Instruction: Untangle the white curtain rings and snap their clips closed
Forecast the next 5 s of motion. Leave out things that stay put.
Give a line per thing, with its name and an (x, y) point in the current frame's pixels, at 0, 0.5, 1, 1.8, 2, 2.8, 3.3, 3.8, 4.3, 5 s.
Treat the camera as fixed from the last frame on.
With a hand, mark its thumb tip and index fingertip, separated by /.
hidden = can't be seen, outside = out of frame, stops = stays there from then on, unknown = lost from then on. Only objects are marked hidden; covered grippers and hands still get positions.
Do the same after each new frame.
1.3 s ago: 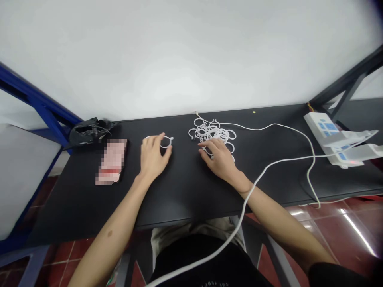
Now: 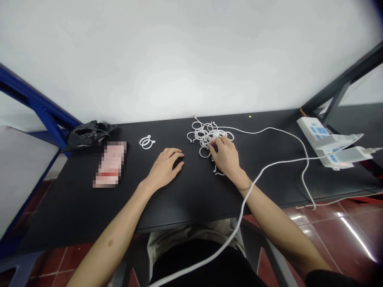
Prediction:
white curtain ring: (205, 151) (200, 154) (193, 159) (188, 158) (189, 158) (183, 158) (151, 144) stops
white curtain ring: hidden hidden hidden hidden hidden hidden (221, 169) (194, 159) (190, 162) (188, 160)
right hand: (211, 145)/(210, 145) (203, 151)/(208, 152) (199, 154)/(202, 158) (196, 159)/(192, 156) (197, 158)/(192, 154) (199, 157)/(193, 149) (215, 157)/(213, 158) (200, 158)/(200, 157) (196, 161)/(195, 161) (197, 162)/(194, 154)

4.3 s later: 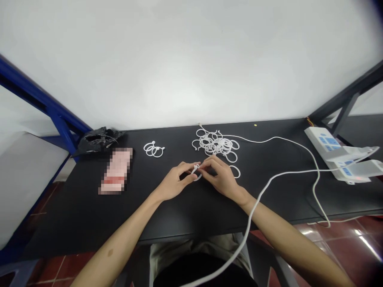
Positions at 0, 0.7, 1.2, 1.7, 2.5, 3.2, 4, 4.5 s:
white curtain ring: (196, 171) (193, 170) (192, 172) (192, 172) (155, 151) stops
white curtain ring: hidden hidden hidden hidden hidden (208, 167) (195, 168) (194, 169)
left hand: (198, 175)/(201, 164) (197, 175)/(197, 164) (196, 176)/(195, 163) (196, 176)/(196, 164) (163, 154)/(159, 141) (186, 165)/(188, 158) (197, 174)/(198, 159) (194, 171)/(198, 164)
right hand: (201, 170)/(200, 170) (201, 171)/(199, 163) (201, 171)/(197, 168) (201, 171)/(196, 169) (210, 159)/(209, 161) (204, 167)/(201, 165) stops

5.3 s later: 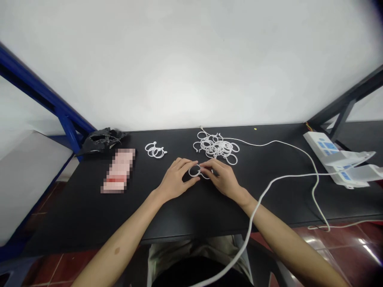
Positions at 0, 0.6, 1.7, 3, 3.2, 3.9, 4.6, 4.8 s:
white curtain ring: (194, 171) (194, 170) (164, 147) (164, 146) (164, 146) hidden hidden hidden
white curtain ring: (207, 172) (207, 172) (205, 173) (196, 174) (191, 166) (159, 148) hidden hidden
left hand: (198, 176)/(199, 162) (198, 176)/(198, 163) (170, 155)/(167, 143) (200, 180)/(203, 166) (193, 170)/(195, 157) (170, 156)/(169, 145) (191, 170)/(196, 163) (200, 175)/(201, 168)
right hand: (202, 170)/(200, 168) (203, 172)/(198, 169) (201, 175)/(197, 172) (202, 171)/(202, 173) (202, 169)/(201, 162) (218, 155)/(221, 147) (222, 152)/(222, 153) (216, 156)/(216, 157)

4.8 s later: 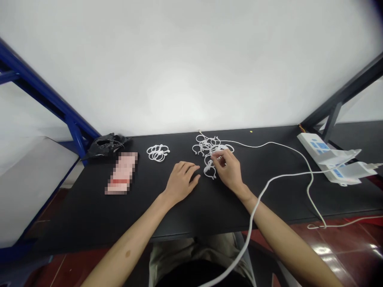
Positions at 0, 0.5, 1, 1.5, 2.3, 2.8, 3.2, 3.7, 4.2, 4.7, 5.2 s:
white curtain ring: (209, 166) (206, 168) (197, 165) (201, 165) (191, 167) (162, 151) hidden hidden hidden hidden hidden
white curtain ring: hidden hidden hidden hidden hidden (210, 159) (205, 158) (196, 168) (196, 168) (169, 154) (166, 157)
left hand: (199, 175)/(200, 168) (202, 173)/(201, 174) (192, 166)/(193, 167) (195, 169)/(197, 168) (193, 169)/(192, 158) (167, 156)/(166, 144) (176, 159)/(176, 145) (198, 174)/(198, 161) (198, 174)/(199, 162) (172, 158)/(170, 148) (167, 159)/(165, 145)
right hand: (213, 157)/(214, 157) (214, 156)/(214, 157) (217, 155)/(214, 150) (207, 161)/(204, 159) (205, 165)/(203, 159) (208, 166)/(210, 163) (211, 164)/(208, 163) (204, 170)/(200, 168) (203, 170)/(199, 169) (205, 169)/(207, 164) (209, 169)/(208, 168)

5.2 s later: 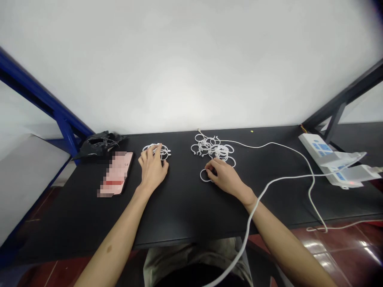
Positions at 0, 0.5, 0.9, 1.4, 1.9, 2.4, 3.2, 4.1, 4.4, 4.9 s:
white curtain ring: (206, 175) (200, 178) (193, 171) (192, 172) (192, 172) (193, 172) (167, 154) hidden hidden hidden
left hand: (165, 159)/(163, 145) (201, 186)/(202, 165) (196, 175)/(193, 165) (192, 169)/(195, 170) (195, 175)/(197, 165) (197, 178)/(197, 164) (170, 158)/(170, 145) (190, 171)/(191, 169) (194, 175)/(191, 174) (196, 177)/(193, 164)
right hand: (209, 170)/(207, 170) (201, 173)/(202, 173) (201, 171)/(200, 168) (200, 174)/(196, 171) (200, 172)/(198, 169) (201, 172)/(198, 170) (203, 158)/(199, 149) (201, 165)/(193, 165) (197, 169)/(194, 166) (198, 168)/(193, 169)

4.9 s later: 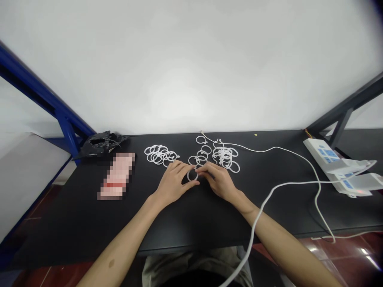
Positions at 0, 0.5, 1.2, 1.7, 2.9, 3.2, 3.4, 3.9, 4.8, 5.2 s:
white curtain ring: (192, 175) (168, 155) hidden hidden hidden hidden hidden hidden hidden hidden
white curtain ring: (193, 160) (193, 160) (197, 163) (194, 168) (191, 172) (192, 173) (190, 171) (157, 155) hidden hidden
white curtain ring: hidden hidden hidden (199, 164) (199, 164) (199, 164) (199, 164) (199, 164) (198, 166) (198, 176)
left hand: (198, 181)/(196, 167) (173, 155)/(171, 145) (191, 171)/(193, 160) (195, 174)/(196, 160) (194, 177)/(195, 165) (196, 179)/(195, 165) (194, 174)/(193, 162) (164, 156)/(162, 145) (194, 176)/(196, 166) (201, 185)/(199, 168)
right hand: (201, 172)/(196, 173) (195, 172)/(194, 164) (203, 167)/(199, 165) (202, 170)/(197, 167) (199, 174)/(195, 171) (200, 173)/(197, 172) (200, 172)/(195, 166) (203, 171)/(201, 165) (203, 168)/(205, 167) (202, 167)/(207, 175)

